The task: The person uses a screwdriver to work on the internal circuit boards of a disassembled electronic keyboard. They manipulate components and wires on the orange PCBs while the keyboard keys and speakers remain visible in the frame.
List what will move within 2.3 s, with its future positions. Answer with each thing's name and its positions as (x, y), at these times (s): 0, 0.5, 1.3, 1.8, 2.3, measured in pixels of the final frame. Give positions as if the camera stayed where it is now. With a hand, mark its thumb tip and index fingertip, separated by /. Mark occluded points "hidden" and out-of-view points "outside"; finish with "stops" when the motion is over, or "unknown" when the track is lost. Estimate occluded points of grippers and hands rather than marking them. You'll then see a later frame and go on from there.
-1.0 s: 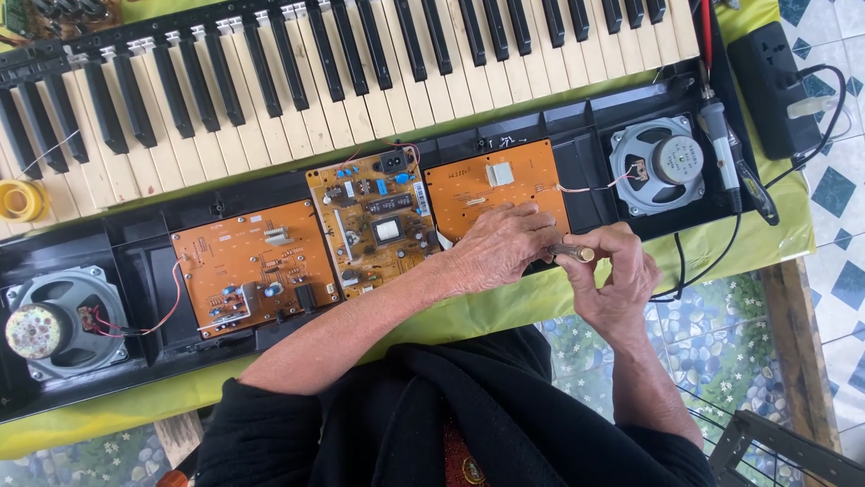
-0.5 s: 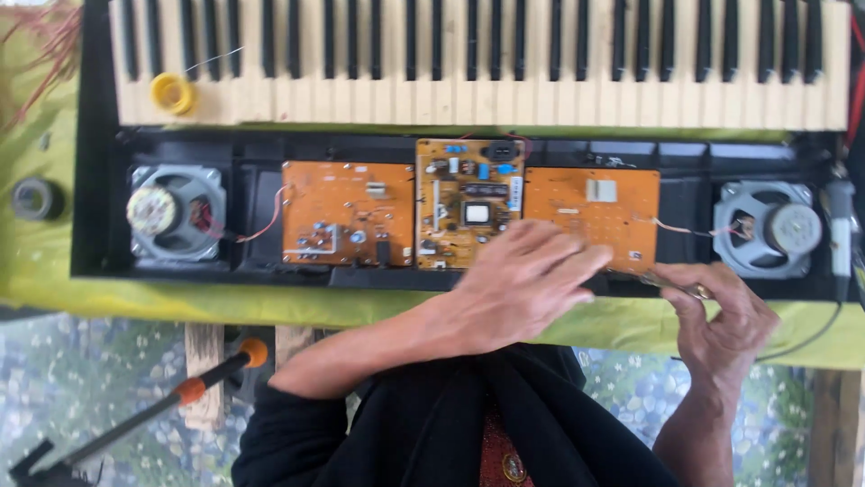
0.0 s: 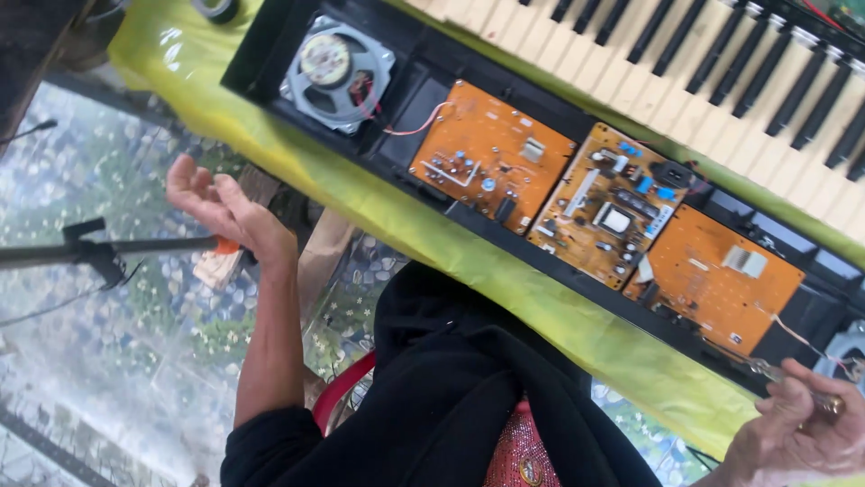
left hand: (229, 181)/(195, 160) (298, 146)/(267, 138) (329, 134)/(288, 119) (322, 150)/(271, 138) (309, 197)/(262, 201)
right hand: (819, 377)/(817, 377) (831, 375)/(824, 379) (810, 377)/(808, 385) (790, 387)/(805, 376) (802, 379)/(805, 369)

